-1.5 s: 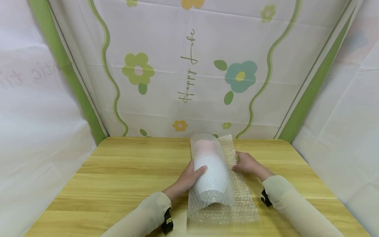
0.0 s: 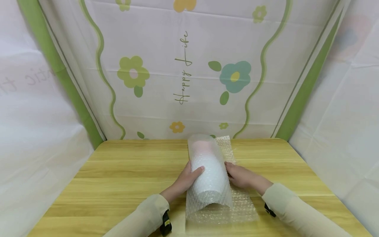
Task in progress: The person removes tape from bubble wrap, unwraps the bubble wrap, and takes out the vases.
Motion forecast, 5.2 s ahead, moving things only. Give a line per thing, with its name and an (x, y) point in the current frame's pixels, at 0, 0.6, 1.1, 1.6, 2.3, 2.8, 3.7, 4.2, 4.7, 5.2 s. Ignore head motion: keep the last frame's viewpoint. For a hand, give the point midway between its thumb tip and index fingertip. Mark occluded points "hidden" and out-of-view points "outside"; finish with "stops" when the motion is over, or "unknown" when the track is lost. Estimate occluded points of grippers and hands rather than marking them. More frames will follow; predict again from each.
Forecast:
left hand: (198, 162) (198, 163) (199, 163) (198, 160) (209, 160) (213, 165) (209, 163) (203, 161) (197, 161) (197, 163)

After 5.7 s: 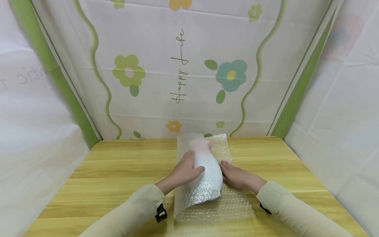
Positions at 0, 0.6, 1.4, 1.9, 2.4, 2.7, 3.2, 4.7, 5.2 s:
clear bubble wrap sheet: (206, 178) (206, 178) (206, 178) (205, 178) (204, 179) (202, 178) (200, 178) (195, 179) (193, 179)
left hand: (198, 159) (205, 160) (206, 163) (202, 161) (195, 159) (190, 159) (182, 162) (164, 170) (162, 170)

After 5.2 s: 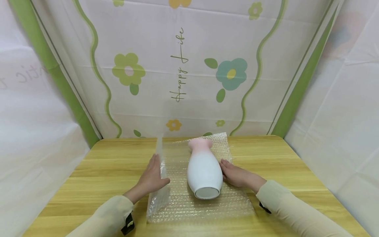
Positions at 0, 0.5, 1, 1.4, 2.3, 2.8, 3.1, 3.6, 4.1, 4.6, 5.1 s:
left hand: (162, 169) (163, 168) (160, 168) (156, 170) (147, 174) (141, 179) (140, 181) (142, 180) (145, 180) (148, 179) unknown

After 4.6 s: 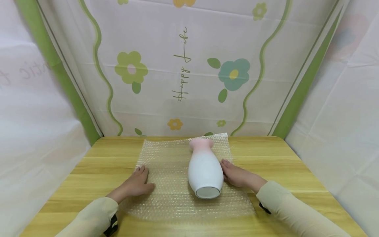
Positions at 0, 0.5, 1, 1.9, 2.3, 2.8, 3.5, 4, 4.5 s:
right hand: (221, 169) (221, 169) (221, 169) (220, 150) (215, 148) (207, 148) (201, 145) (199, 149) (199, 149)

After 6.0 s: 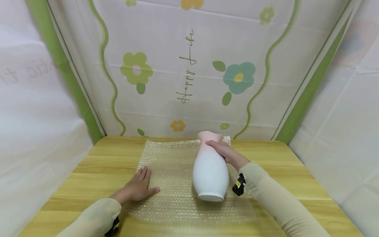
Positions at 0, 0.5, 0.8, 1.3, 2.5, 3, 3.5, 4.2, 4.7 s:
pink and white vase: (211, 167) (216, 158) (218, 154) (224, 147) (236, 139) (248, 135) (263, 136) (283, 140) (294, 145)
right hand: (208, 145) (217, 137) (222, 132) (228, 126) (240, 125) (252, 123) (269, 122) (291, 126) (303, 130)

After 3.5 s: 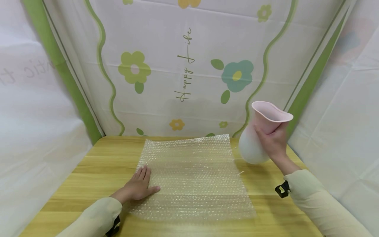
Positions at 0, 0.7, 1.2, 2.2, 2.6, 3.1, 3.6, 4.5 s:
pink and white vase: (262, 134) (281, 137) (293, 142) (302, 147) (304, 148) (305, 149) (305, 149) hidden
right hand: (267, 119) (289, 123) (301, 127) (312, 133) (314, 135) stops

